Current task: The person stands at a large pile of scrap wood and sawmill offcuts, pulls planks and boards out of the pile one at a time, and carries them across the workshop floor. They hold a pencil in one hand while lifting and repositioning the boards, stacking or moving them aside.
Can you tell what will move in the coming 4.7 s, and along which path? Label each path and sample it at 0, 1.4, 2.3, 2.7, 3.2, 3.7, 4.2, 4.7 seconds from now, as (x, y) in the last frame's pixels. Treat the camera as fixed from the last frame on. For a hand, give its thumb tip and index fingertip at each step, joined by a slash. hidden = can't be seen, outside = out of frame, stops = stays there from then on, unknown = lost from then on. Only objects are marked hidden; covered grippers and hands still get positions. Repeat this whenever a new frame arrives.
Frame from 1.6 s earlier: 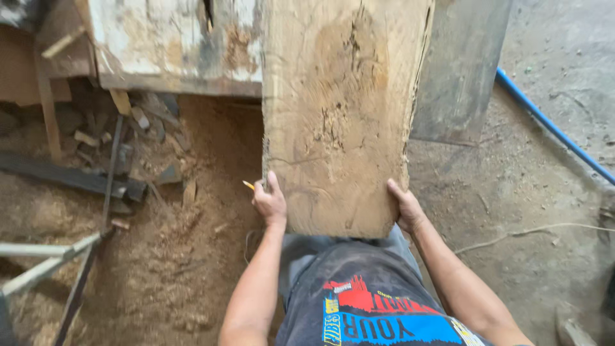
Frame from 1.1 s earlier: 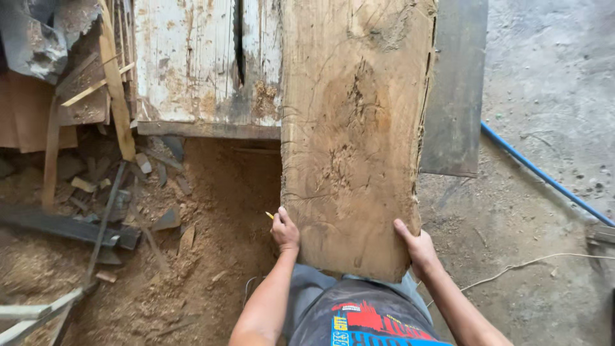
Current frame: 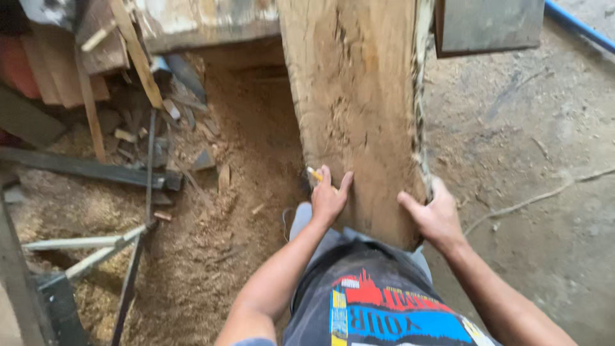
wide tan wooden slab with cracked knot: (357, 115) (276, 141) (273, 128) (305, 91) (377, 77) (395, 76) (393, 72) (382, 56)
yellow pencil: (315, 174) (212, 217) (207, 213) (290, 200) (262, 196) (252, 162) hidden hidden
left hand: (350, 177)/(321, 166) (255, 213)/(239, 202) (263, 213)/(232, 195) (332, 222)/(305, 192) (299, 192)/(278, 183) (280, 150)/(260, 138) (171, 135)/(165, 115) (218, 272)/(222, 273)
right hand: (400, 195)/(415, 176) (306, 184)/(329, 171) (281, 199)/(281, 180) (332, 205)/(334, 191) (404, 169)/(403, 174) (420, 163)/(424, 168) (378, 179)/(413, 184) (340, 166)/(364, 165)

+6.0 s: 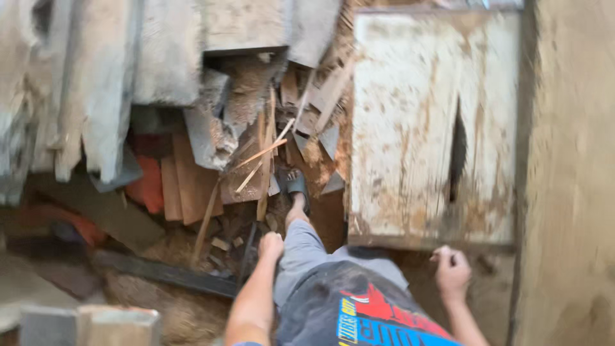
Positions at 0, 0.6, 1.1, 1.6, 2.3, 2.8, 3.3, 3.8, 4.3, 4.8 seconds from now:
yellow pencil: hidden hidden (256, 272) (261, 271) (268, 270) (301, 162) (300, 110) (303, 98) (306, 87) (313, 65)
wooden slab with dark gray bark edges: (315, 29) (315, 29) (315, 29) (315, 29) (315, 29) (315, 29) (315, 29) (315, 29) (317, 30) (328, 27)
left hand: (282, 229)/(280, 233) (278, 257)/(276, 250) (271, 271)/(272, 264) (274, 272)/(270, 269) (290, 260)/(281, 256) (316, 159)/(315, 157) (311, 90)/(316, 99) (313, 86)/(322, 99) (325, 74)/(307, 79) (337, 67)/(322, 61)
right hand: (440, 247)/(436, 250) (399, 201)/(399, 197) (379, 208)/(396, 186) (380, 209)/(397, 186) (395, 151)/(406, 136) (400, 58)/(425, 40) (398, 63)/(425, 47) (403, 68)/(431, 52) (400, 68)/(426, 51) (393, 63)/(419, 44)

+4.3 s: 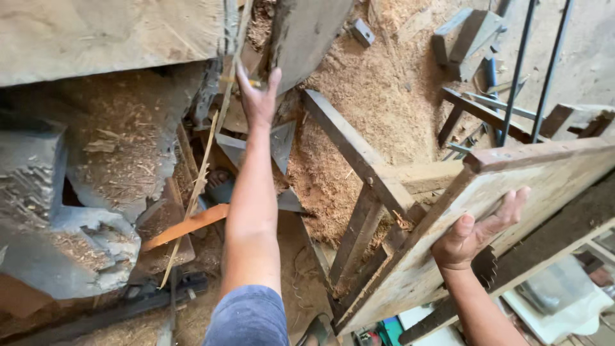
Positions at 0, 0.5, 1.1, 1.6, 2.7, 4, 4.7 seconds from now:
yellow pencil: (240, 81) (247, 17) (240, 67) (233, 115) outside (326, 344) hidden
wooden slab with dark gray bark edges: (307, 38) (324, 12) (315, 54) (338, 121) outside outside outside
left hand: (283, 66)/(235, 50) (304, 43)/(265, 3) (302, 42)/(284, 9) (283, 143)/(251, 106) outside (358, 336)/(342, 316) outside
right hand: (467, 216)/(511, 190) (466, 219)/(513, 192) (467, 222)/(512, 195) (452, 208)/(503, 186) (328, 345)/(299, 338) outside/(407, 329) (402, 345)/(384, 324)

